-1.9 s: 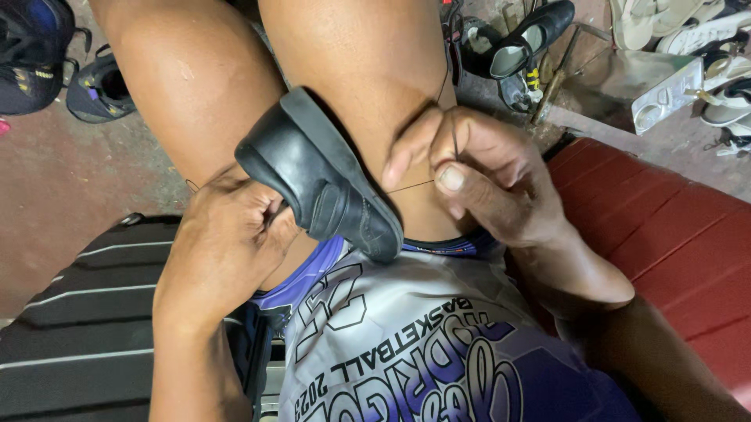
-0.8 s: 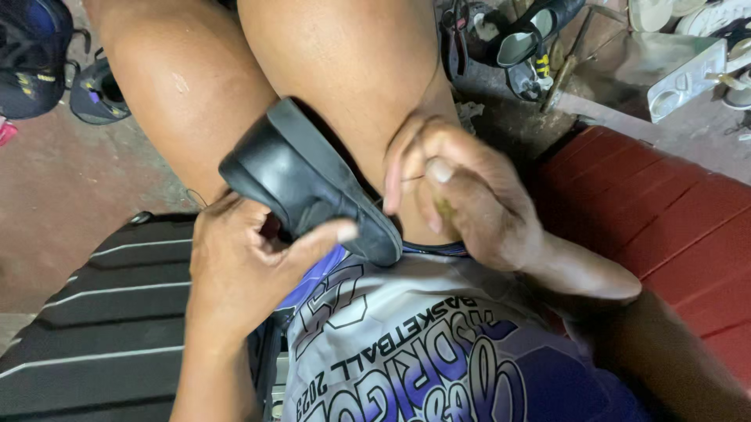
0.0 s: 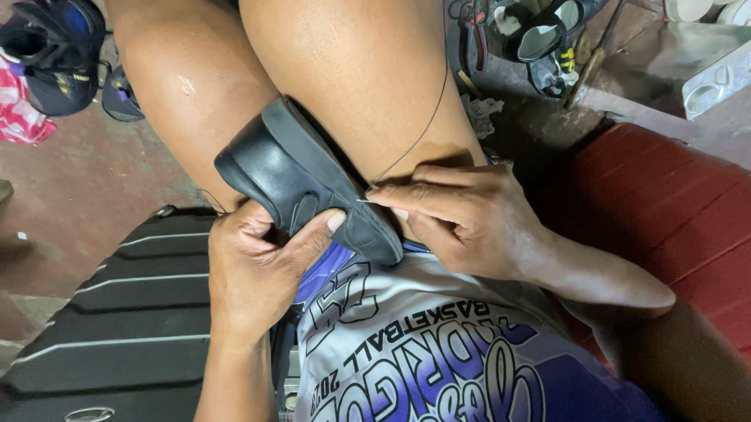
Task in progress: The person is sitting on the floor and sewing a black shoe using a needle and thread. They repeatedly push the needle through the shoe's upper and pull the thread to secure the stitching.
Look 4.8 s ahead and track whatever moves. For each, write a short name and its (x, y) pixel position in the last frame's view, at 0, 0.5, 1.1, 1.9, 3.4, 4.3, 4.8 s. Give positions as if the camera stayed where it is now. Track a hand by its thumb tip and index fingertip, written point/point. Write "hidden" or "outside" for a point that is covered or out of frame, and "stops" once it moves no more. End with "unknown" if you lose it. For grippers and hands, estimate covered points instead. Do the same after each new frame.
small black leather strap shoe: (307, 179) (309, 179) (297, 170) (316, 192) (315, 176) (284, 188) (289, 170)
brass-handled sewing awl needle: (368, 202) (367, 201) (385, 200) (408, 198) (364, 196) hidden hidden
black sewing thread: (413, 145) (413, 145) (413, 145) (185, 226) (399, 140) (388, 181) (382, 173)
left hand: (338, 216)/(322, 203) (344, 218)/(325, 201) (340, 211)/(320, 203) (303, 220)/(293, 205) (291, 208)/(292, 195) (301, 234)/(288, 222) (344, 218)/(340, 203)
right hand: (411, 206)/(380, 192) (380, 275)/(384, 192) (373, 202)/(378, 194) (400, 208)/(378, 191) (386, 202)/(378, 189) (417, 210)/(467, 183) (393, 246)/(437, 211)

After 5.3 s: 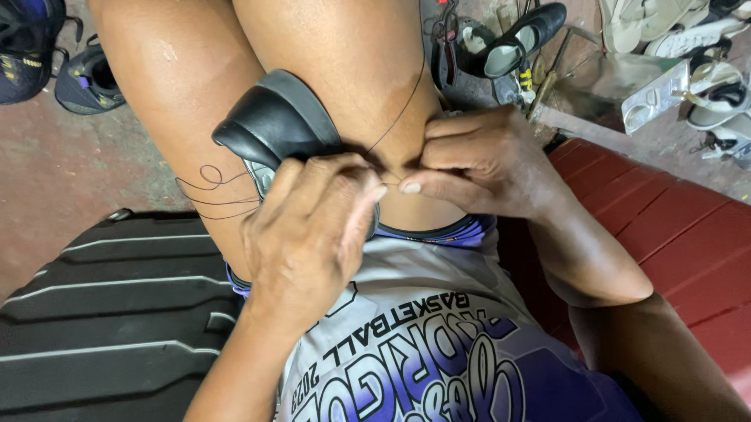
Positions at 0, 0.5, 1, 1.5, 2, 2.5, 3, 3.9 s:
small black leather strap shoe: (287, 135) (295, 137) (286, 154) (285, 155) (266, 168) (293, 169) (289, 171) (291, 157)
brass-handled sewing awl needle: hidden (380, 176) (439, 197) (422, 198) (405, 199) (390, 200) (377, 195) (353, 183)
black sewing thread: (385, 176) (363, 178) (387, 212) (399, 152) (367, 180) (366, 181) (231, 207) (417, 123)
left hand: (379, 189)/(369, 173) (348, 195)/(343, 164) (384, 223)/(378, 149) (390, 229)/(356, 135) (280, 244)/(305, 228) (283, 205)/(264, 191) (60, 193)/(55, 231) (280, 195)/(251, 206)
right hand: (405, 186)/(428, 174) (380, 184)/(379, 150) (407, 216)/(412, 205) (641, 21)/outside (410, 189)/(390, 158) (347, 231)/(357, 158) (330, 224)/(344, 148) (352, 224)/(353, 143)

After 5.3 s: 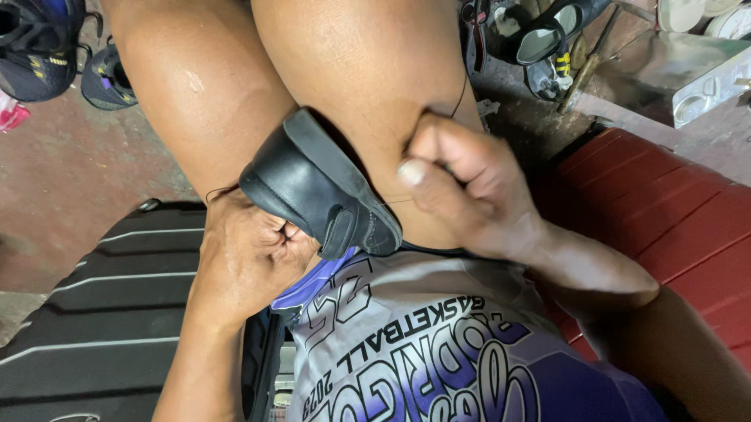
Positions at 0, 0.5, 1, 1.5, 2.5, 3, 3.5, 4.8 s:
small black leather strap shoe: (319, 183) (313, 169) (317, 167) (321, 168) (323, 184) (318, 187) (318, 175) (320, 170)
brass-handled sewing awl needle: hidden hidden (374, 189) (372, 187) (407, 196) (403, 194) (400, 191) (402, 169)
black sewing thread: (397, 199) (404, 149) (414, 134) (414, 134) (245, 218) (201, 216) (414, 123) (401, 130)
left hand: (307, 228)/(302, 229) (342, 209)/(306, 192) (334, 199)/(309, 200) (338, 202)/(315, 203) (119, 209)/(126, 221) (293, 216)/(282, 207) (291, 192)/(291, 187) (305, 201)/(298, 198)
right hand: (405, 172)/(431, 193) (517, 147)/(475, 135) (417, 198)/(389, 181) (415, 209)/(387, 181) (386, 196)/(385, 192) (380, 199)/(376, 188) (385, 188)/(382, 185) (387, 196)/(437, 169)

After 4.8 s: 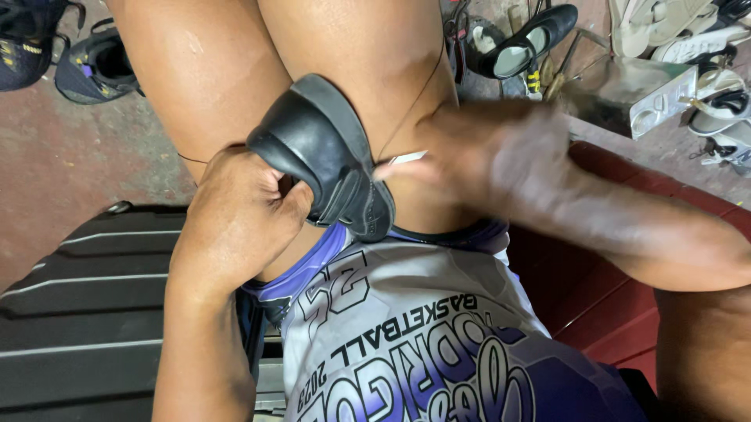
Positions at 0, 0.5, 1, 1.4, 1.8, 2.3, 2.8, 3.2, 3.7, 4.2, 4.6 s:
small black leather strap shoe: (324, 155) (324, 154) (319, 134) (320, 134) (310, 129) (310, 138) (331, 161) (318, 154) (318, 150) (327, 149) (319, 149)
brass-handled sewing awl needle: (407, 157) (415, 165) (422, 172) (428, 178) (393, 189) (399, 189) (404, 190) (409, 190) (396, 181) stops
black sewing thread: (405, 120) (397, 159) (403, 134) (402, 182) (378, 193) (409, 132) (411, 166) (390, 179) (237, 203) (426, 110) (402, 170)
left hand: (306, 187)/(298, 183) (276, 202)/(267, 182) (379, 187)/(374, 176) (356, 209)/(347, 152) (417, 217)/(391, 97) (426, 213)/(368, 89) (269, 206)/(284, 175) (291, 192)/(247, 225) (181, 177)/(186, 192) (309, 175)/(268, 193) (285, 168)/(255, 214)
right hand: (391, 184)/(441, 159) (439, 181)/(491, 169) (405, 241)/(397, 179) (425, 186)/(432, 173) (390, 188)/(384, 180) (530, 130)/(500, 116) (450, 201)/(436, 131) (348, 212)/(369, 140) (350, 200)/(372, 138) (402, 232)/(403, 129) (408, 188)/(419, 185)

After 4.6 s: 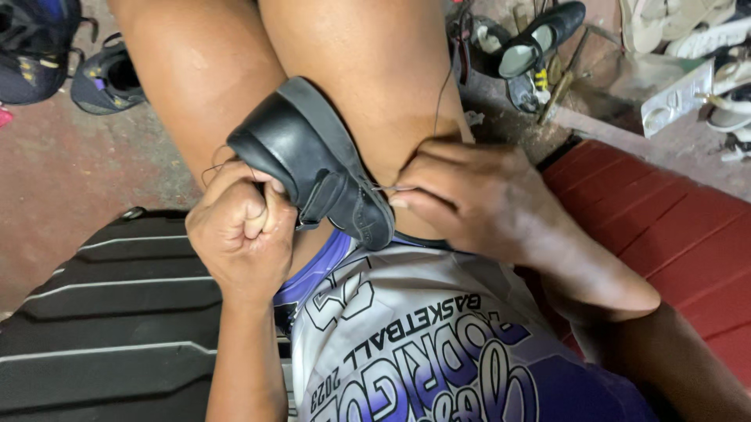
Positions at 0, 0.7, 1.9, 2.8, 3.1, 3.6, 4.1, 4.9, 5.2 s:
small black leather strap shoe: (313, 159) (322, 167) (323, 159) (320, 158) (319, 157) (320, 153) (342, 170) (335, 170) (348, 182)
brass-handled sewing awl needle: (393, 189) hidden (388, 178) (368, 174) (366, 172) (397, 174) (429, 176) (439, 162) (436, 179)
black sewing thread: (393, 178) (444, 106) (458, 114) (458, 114) (458, 114) (458, 114) (235, 204) (287, 211) (285, 214)
left hand: (280, 179)/(251, 224) (311, 207)/(296, 204) (351, 182)/(330, 174) (344, 187)/(327, 173) (344, 186)/(328, 175) (348, 180)/(328, 178) (135, 185)/(139, 187) (248, 191)/(263, 196) (295, 183)/(298, 169)
right hand: (401, 196)/(413, 192) (393, 181)/(415, 191) (425, 186)/(411, 175) (410, 191)/(380, 165) (418, 199)/(383, 165) (387, 192)/(382, 163) (399, 176)/(393, 169) (414, 167)/(407, 158) (414, 174)/(408, 165)

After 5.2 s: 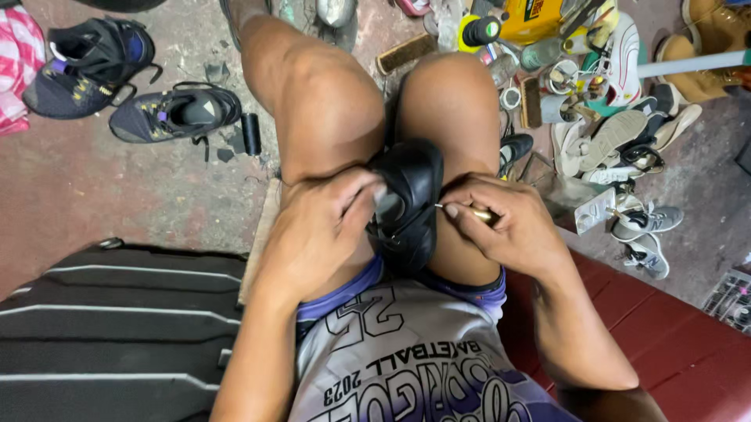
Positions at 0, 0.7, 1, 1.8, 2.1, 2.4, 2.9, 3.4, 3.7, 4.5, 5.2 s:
small black leather strap shoe: (407, 202) (401, 199) (400, 199) (388, 191) (393, 191) (418, 196) (403, 178) (415, 187) (415, 189) (406, 179) (407, 191)
brass-handled sewing awl needle: (469, 211) (465, 212) (460, 212) (432, 200) (444, 197) (459, 207) (485, 226) (508, 233) (519, 234) (496, 230) (472, 226)
black sewing thread: (367, 213) (371, 215) (318, 189) (301, 187) (295, 186) (446, 206) (465, 212) (471, 233) (476, 235) (444, 196) (452, 193)
left hand: (377, 192)/(377, 183) (340, 189)/(346, 197) (384, 204)/(373, 203) (368, 210)/(350, 218) (379, 208)/(369, 209) (395, 210)/(398, 200) (446, 221)/(448, 212) (465, 250)/(486, 207) (453, 252)/(481, 200) (466, 246)/(459, 158) (384, 213)/(380, 200)
right hand: (452, 205)/(448, 199) (447, 214)/(442, 205) (441, 212)/(440, 204) (435, 217)/(446, 207) (425, 214)/(463, 201) (482, 202)/(510, 209) (462, 233)/(471, 225) (478, 246)/(480, 235) (490, 246)/(495, 239) (589, 142)/(601, 129) (436, 245)/(444, 190)

